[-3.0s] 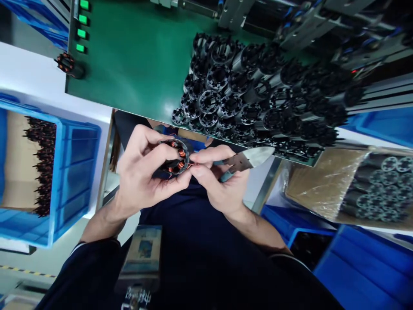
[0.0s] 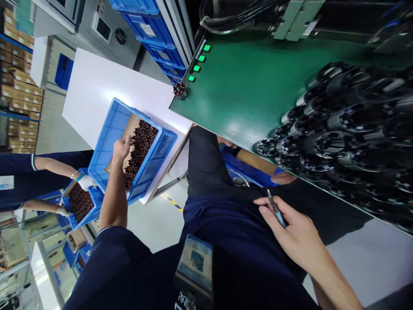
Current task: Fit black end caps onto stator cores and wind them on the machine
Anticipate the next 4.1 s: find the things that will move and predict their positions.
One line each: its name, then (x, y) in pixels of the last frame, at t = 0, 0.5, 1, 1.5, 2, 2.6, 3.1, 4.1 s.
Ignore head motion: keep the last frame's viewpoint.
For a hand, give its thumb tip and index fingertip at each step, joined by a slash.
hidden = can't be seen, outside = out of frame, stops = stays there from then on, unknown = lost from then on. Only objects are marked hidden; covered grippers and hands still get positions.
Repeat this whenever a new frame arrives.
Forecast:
copper-wound stator: (180, 90) (178, 94) (260, 164) (282, 190) (285, 191) (277, 183) (275, 188) (115, 141)
teal-handled wire cutters: (275, 208) (263, 217) (334, 227) (346, 213) (312, 214) (281, 214) (282, 214) (257, 197)
left hand: (134, 127)/(132, 134) (182, 105)/(178, 97) (273, 181)/(244, 168) (295, 209)/(273, 191) (288, 218)/(277, 203) (275, 198)/(273, 185) (289, 202)/(275, 192) (123, 139)/(123, 142)
right hand: (259, 206)/(255, 205) (249, 213)/(245, 211) (289, 208)/(274, 200) (281, 203)/(284, 207) unknown

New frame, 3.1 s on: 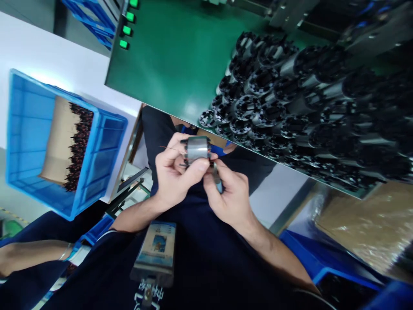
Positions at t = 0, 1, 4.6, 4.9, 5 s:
copper-wound stator: (197, 151) (37, 134) hidden hidden hidden
teal-handled wire cutters: (216, 176) (201, 171) hidden hidden hidden
left hand: (209, 162)/(207, 157) (50, 132)/(52, 136) unknown
right hand: (205, 175)/(197, 176) (196, 173)/(199, 169) outside outside outside

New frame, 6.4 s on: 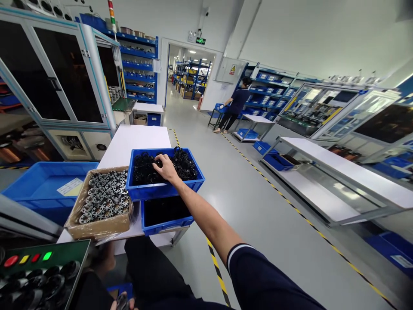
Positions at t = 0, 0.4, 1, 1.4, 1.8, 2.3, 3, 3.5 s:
black pronged end cap: (159, 162) (158, 163) (164, 174) outside outside outside outside (68, 305)
black pronged end cap: hidden hidden hidden outside outside outside (107, 300) outside
right hand: (151, 164)/(154, 159) (151, 164)/(153, 158) (149, 175)/(149, 167) outside outside outside (104, 296)/(98, 294) outside/(82, 304)

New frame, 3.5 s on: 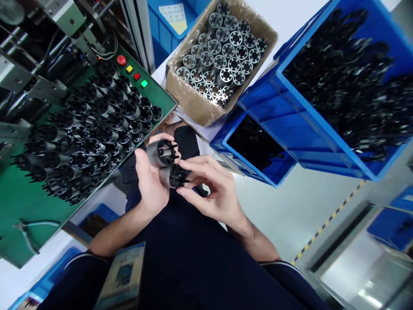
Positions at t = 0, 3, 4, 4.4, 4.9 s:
pair of steel stator cores: (163, 164) hidden (170, 184) (170, 183) (177, 183)
black pronged end cap: (166, 152) hidden hidden hidden (165, 172)
short black end cap: hidden hidden hidden (259, 155) (189, 177)
right hand: (176, 193)/(177, 164) (246, 142)/(241, 135) (250, 158)/(254, 156) (241, 149)/(255, 155) (174, 190)/(182, 166)

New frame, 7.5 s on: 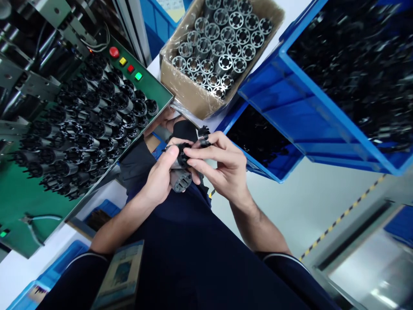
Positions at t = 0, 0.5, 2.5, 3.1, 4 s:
pair of steel stator cores: (179, 169) (169, 162) (170, 170) (157, 166) (160, 163)
short black end cap: (184, 155) (174, 151) (176, 156) (153, 152) (161, 150)
short black end cap: (203, 137) (198, 137) (197, 141) (196, 164) (169, 178)
left hand: (175, 141)/(190, 148) (167, 142)/(175, 139) (152, 137)/(178, 136) (152, 137)/(159, 144) (150, 137)/(164, 144)
right hand: (188, 162)/(184, 153) (178, 164)/(175, 155) (175, 170)/(174, 165) (187, 173)/(174, 153) (166, 192)/(167, 174)

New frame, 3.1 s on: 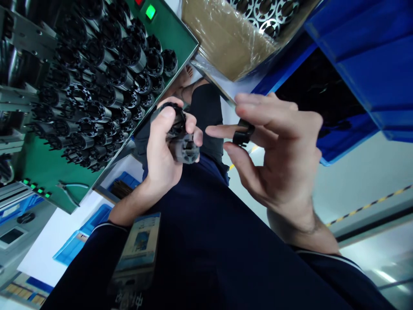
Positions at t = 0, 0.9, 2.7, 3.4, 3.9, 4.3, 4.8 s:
pair of steel stator cores: (181, 138) (182, 135) (63, 31) hidden hidden hidden hidden
short black end cap: (176, 119) (184, 118) (59, 25) hidden hidden hidden hidden
short black end cap: (243, 133) (194, 153) hidden hidden hidden hidden hidden
pair of steel stator cores: hidden hidden hidden hidden hidden outside (237, 60)
left hand: (174, 97)/(183, 108) (170, 98)/(188, 109) (89, 42)/(55, 7) outside outside outside unknown
right hand: (221, 147)/(214, 116) (190, 170)/(193, 149) unknown

